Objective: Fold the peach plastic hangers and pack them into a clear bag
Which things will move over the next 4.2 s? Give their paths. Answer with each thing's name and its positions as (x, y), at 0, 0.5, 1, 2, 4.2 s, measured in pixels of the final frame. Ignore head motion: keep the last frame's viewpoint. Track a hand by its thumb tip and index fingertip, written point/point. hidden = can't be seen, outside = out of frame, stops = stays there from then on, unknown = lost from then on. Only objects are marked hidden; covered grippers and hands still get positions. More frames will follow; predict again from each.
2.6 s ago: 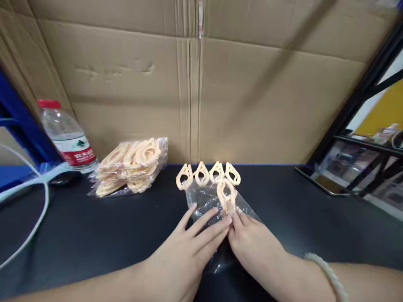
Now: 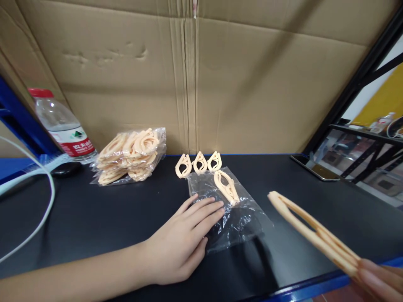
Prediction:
peach folding hanger: (215, 162) (215, 162) (215, 162) (251, 178) hidden
clear plastic bag: (228, 210) (222, 204) (226, 210) (227, 210) (228, 206)

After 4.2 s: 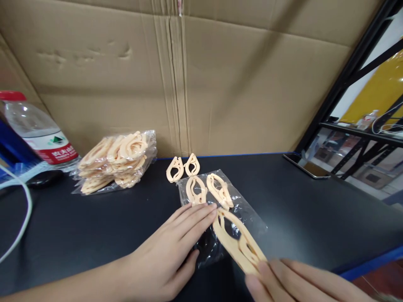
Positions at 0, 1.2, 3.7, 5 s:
peach folding hanger: (192, 165) (191, 168) hidden (191, 189)
peach folding hanger: (175, 169) (175, 169) (175, 169) (185, 169)
left hand: (191, 250)/(222, 218) (184, 257)/(217, 220) (187, 253)/(214, 212) (195, 250)/(211, 225)

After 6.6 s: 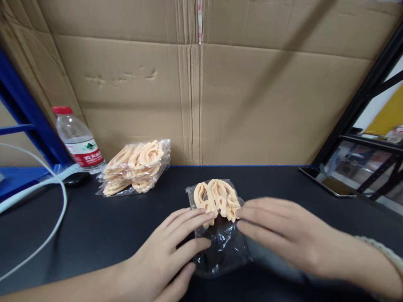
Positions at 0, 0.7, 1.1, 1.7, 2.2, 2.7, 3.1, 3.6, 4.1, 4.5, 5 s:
peach folding hanger: (219, 199) (217, 198) (215, 205) (213, 204) (214, 204) (215, 203) (213, 205) (213, 205) hidden hidden hidden
clear plastic bag: (219, 225) (220, 216) (216, 209) (214, 209) (213, 209) (213, 209) (212, 210) (209, 211) (211, 210) (209, 209) (212, 205)
left hand: (183, 261)/(214, 245) (184, 241)/(193, 250) (185, 224)/(186, 227) (181, 221)/(200, 212) (181, 223)/(202, 209) (181, 231)/(197, 213) (188, 254)/(193, 217) (184, 269)/(187, 224) (194, 251)/(202, 209) (197, 220)/(201, 220) (201, 203)/(195, 211)
right hand: (257, 227)/(235, 224) (255, 223)/(256, 227) (251, 213)/(257, 224) (243, 210)/(234, 209) (243, 212)/(228, 207) (242, 214)/(233, 210) (250, 213)/(233, 215) (254, 216)/(236, 214) (248, 215)/(229, 206) (230, 219)/(231, 216) (223, 196)/(232, 205)

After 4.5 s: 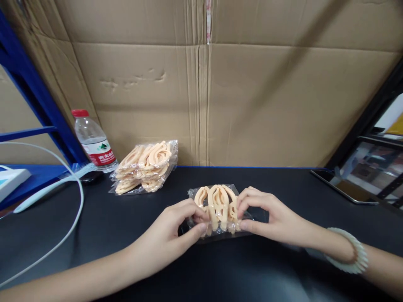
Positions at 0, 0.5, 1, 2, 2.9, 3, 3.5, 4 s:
clear plastic bag: (216, 211) (219, 208) (219, 206) (216, 205) (258, 209) (266, 210) (262, 216) (281, 183)
left hand: (205, 223)/(209, 223) (208, 205)/(202, 213) (206, 203)/(201, 211) (188, 222)/(205, 219) (217, 181)/(213, 188) (231, 184)/(230, 193) (224, 196)/(219, 205) (205, 232)/(206, 232)
right hand: (238, 223)/(239, 220) (231, 199)/(239, 208) (230, 198)/(235, 204) (246, 214)/(232, 211) (274, 164)/(269, 173) (271, 169)/(269, 175) (259, 204)/(253, 181) (274, 190)/(268, 172)

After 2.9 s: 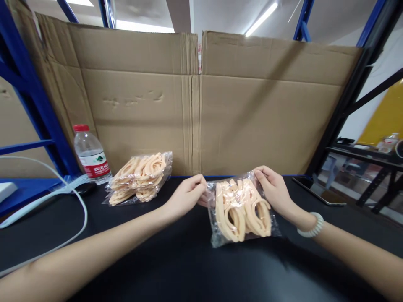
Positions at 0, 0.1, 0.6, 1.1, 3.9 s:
clear plastic bag: (242, 210) (252, 212) (248, 217) (266, 188) (277, 182)
left hand: (208, 187)/(205, 194) (221, 191)/(220, 198) (215, 201)/(211, 210) (198, 234)/(199, 235) (136, 160)/(137, 162)
right hand: (256, 171)/(253, 179) (256, 176)/(254, 181) (246, 207)/(241, 187) (261, 196)/(255, 180) (156, 155)/(159, 155)

